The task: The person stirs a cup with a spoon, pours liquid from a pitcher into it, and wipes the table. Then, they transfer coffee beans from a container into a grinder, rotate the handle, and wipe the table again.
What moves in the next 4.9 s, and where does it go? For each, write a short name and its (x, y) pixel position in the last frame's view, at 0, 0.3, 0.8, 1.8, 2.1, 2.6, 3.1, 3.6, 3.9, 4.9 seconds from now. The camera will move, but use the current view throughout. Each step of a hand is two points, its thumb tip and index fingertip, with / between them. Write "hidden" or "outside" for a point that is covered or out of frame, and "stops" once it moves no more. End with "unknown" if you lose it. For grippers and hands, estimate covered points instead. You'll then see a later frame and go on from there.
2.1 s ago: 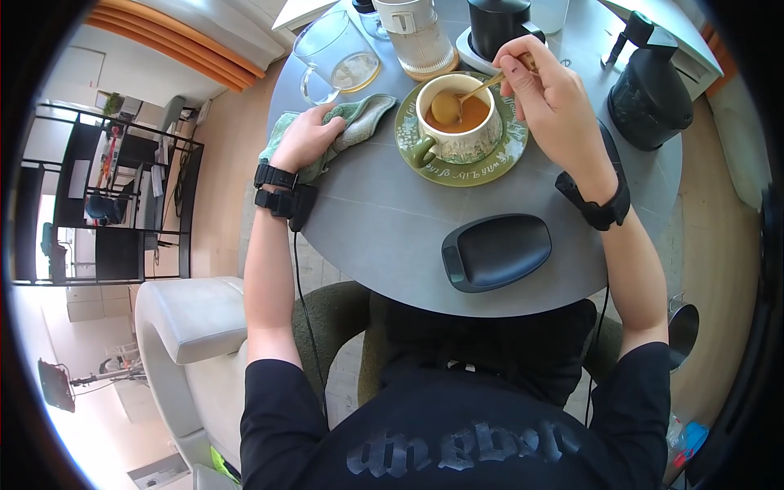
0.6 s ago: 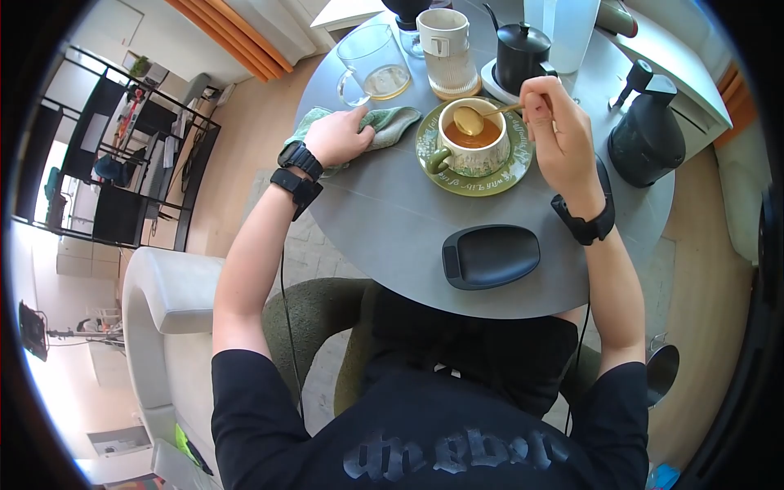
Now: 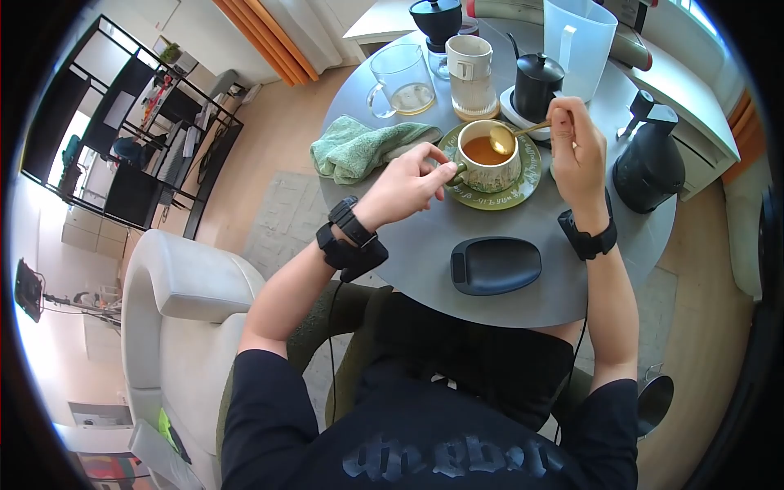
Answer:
cream floral cup with green handle: (489, 157) (489, 157) (489, 156) (429, 145) (425, 146) (446, 150) (445, 155) (481, 152) (489, 153) (488, 153)
gold spoon: (529, 130) (531, 125) (532, 132) (523, 102) (528, 105) (527, 106) (525, 107) (534, 101) (533, 102) (530, 127)
left hand: (453, 166)/(446, 166) (456, 154)/(457, 183) (460, 148)/(455, 185) (394, 144)/(388, 181) (381, 145)/(376, 183) (407, 151)/(401, 192) (392, 155)/(384, 198) (450, 145)/(443, 179) (462, 150)/(457, 184) (425, 155)/(430, 162)
right hand: (557, 110)/(556, 112) (561, 110)/(559, 111) (568, 110)/(565, 111) (573, 99)/(556, 100) (573, 101)/(557, 100) (571, 100)/(555, 100) (569, 101)/(552, 101) (575, 100)/(558, 99) (573, 100)/(556, 100) (560, 103)/(546, 113)

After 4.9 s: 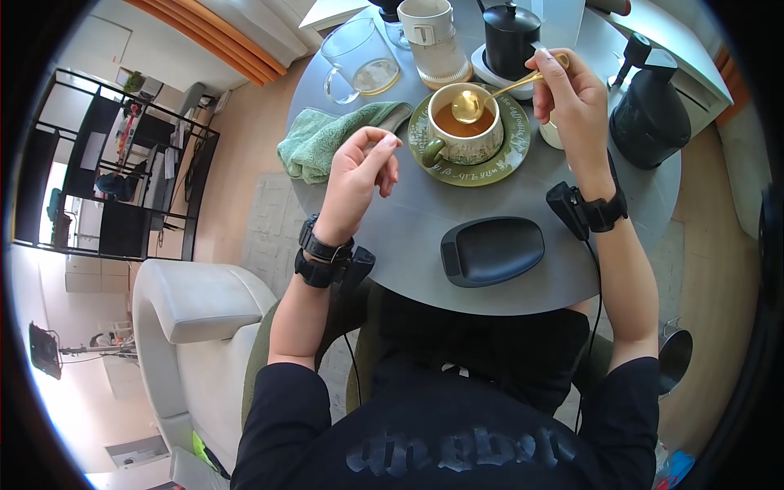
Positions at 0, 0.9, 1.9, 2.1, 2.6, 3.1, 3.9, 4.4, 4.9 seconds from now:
cream floral cup with green handle: (464, 124) (468, 124) (294, 48) (291, 39) (297, 26) (297, 14) (313, 4) (434, 102) (466, 125)
gold spoon: (508, 87) (524, 80) (538, 64) (537, 64) (538, 64) (537, 66) (534, 67) (539, 57) (529, 79)
left hand: (390, 138)/(399, 145) (441, 131)/(439, 170) (260, 55)/(255, 86) (265, 40)/(260, 68) (286, 24)/(288, 47) (302, 21)/(281, 37) (305, 16)/(298, 39) (386, 94)/(375, 134) (426, 120)/(416, 157)
right hand: (540, 54)/(526, 68) (555, 48)/(546, 65) (581, 47)/(562, 56) (580, 47)/(561, 57) (579, 46)/(561, 55) (577, 46)/(559, 55) (572, 47)/(554, 57) (585, 49)/(564, 53) (571, 50)/(553, 62)

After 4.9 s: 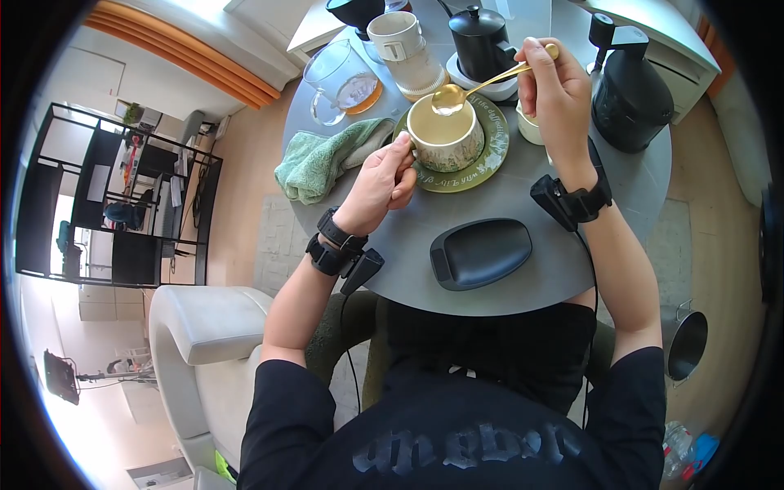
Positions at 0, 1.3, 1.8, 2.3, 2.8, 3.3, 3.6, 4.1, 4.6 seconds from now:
gold spoon: (492, 80) (456, 100) (459, 116) (455, 107) (459, 109) (452, 110) (453, 111) (456, 112) (452, 106)
left hand: (403, 133)/(398, 170) (433, 125)/(427, 74) (384, 77)/(408, 79) (384, 77)/(410, 78) (384, 78)/(409, 80) (387, 80)/(409, 81) (388, 81)/(410, 82) stops
right hand: (530, 43)/(515, 59) (466, 83)/(475, 85) (477, 75)/(482, 83) (484, 65)/(481, 72) (498, 61)/(485, 65) (481, 72)/(468, 86) (490, 62)/(470, 76) (494, 62)/(480, 70) (475, 85)/(459, 83)

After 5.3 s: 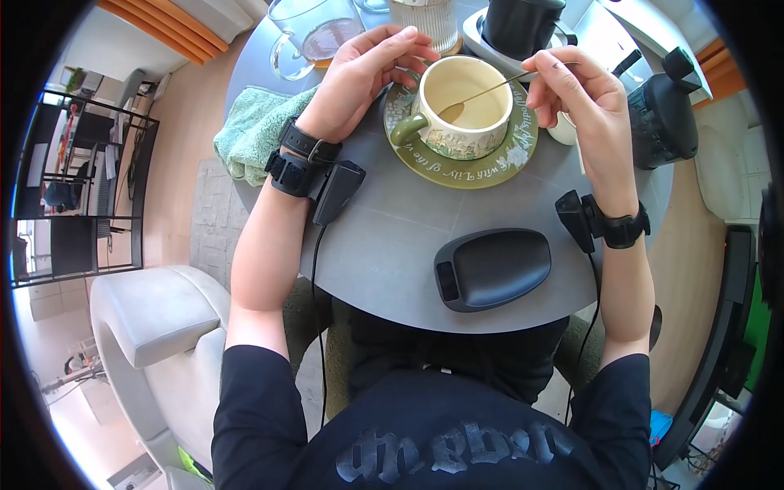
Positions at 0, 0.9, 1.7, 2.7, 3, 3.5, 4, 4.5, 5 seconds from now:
right hand: (545, 62)/(522, 67) (561, 55)/(529, 78) (568, 56)/(525, 60) (530, 78)/(512, 72) (531, 77)/(508, 65) (527, 76)/(507, 63) (532, 70)/(522, 76) (535, 66)/(527, 78) (538, 63)/(530, 76)

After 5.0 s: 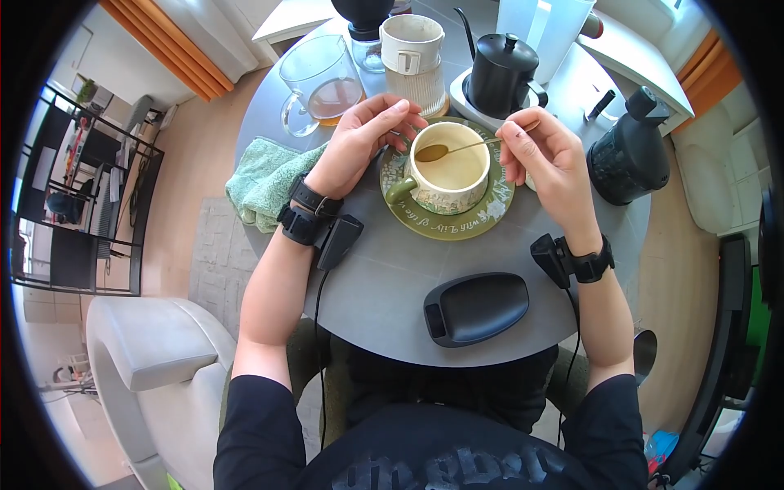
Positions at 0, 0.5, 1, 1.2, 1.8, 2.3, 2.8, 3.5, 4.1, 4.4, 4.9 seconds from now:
gold spoon: (472, 145) (472, 146) (474, 144) (474, 145) (473, 148) (475, 145) (473, 148) (487, 171) stops
tinted coffee bean container: (622, 169) (622, 169) (622, 169) (622, 169) (622, 169) (622, 169) (622, 169) (622, 169) (609, 175) (637, 199) (600, 373)
black container lid: (641, 126) (641, 126) (641, 126) (641, 126) (641, 126) (641, 126) (641, 126) (641, 126) (647, 126) (703, 158) (703, 334)
left hand: (400, 105)/(419, 110) (400, 106)/(420, 112) (402, 103)/(421, 112) (401, 104)/(420, 112) (400, 107)/(420, 111) (401, 108)/(421, 111) (401, 109)/(421, 111) (405, 109)/(422, 115) (409, 111)/(423, 116) (405, 107)/(419, 110) (380, 217)/(400, 173)
right hand: (508, 128)/(503, 139) (508, 129)/(501, 140) (508, 127)/(501, 137) (507, 127)/(500, 136) (510, 128)/(500, 137) (514, 125)/(503, 135) (507, 129)/(499, 134) (674, 149)/(682, 143) (621, 142)/(643, 125) (665, 177)/(684, 146) (641, 374)/(688, 267)

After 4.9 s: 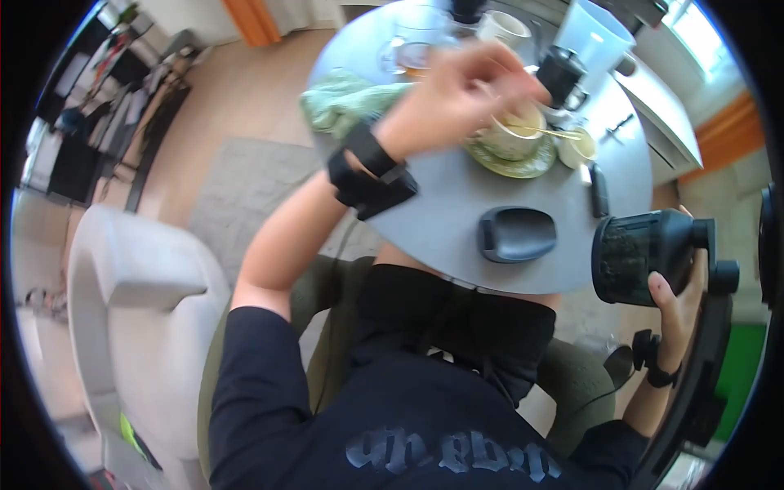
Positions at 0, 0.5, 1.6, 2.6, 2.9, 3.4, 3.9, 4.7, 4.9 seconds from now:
tinted coffee bean container: (630, 258) (509, 226) (473, 169) (477, 228) (425, 246) (414, 222) (378, 238) (404, 198) (404, 198)
black container lid: (695, 252) (593, 157) (638, 158) (608, 176) stops
left hand: (521, 98)/(525, 86) (528, 275)/(518, 130) (475, 241)/(431, 104) (481, 266)/(463, 142) (482, 263)/(449, 142) (481, 251)/(439, 144) (458, 248)/(418, 124) (461, 219)/(410, 106) (461, 218)/(410, 108)
right hand: (656, 273)/(679, 214) (545, 222)/(559, 145) (619, 171)/(635, 164) (616, 229)/(611, 180) (494, 222)/(464, 191) (492, 156)/(473, 147) (506, 123)/(482, 112) (525, 227)/(518, 229) (523, 226)/(511, 224)

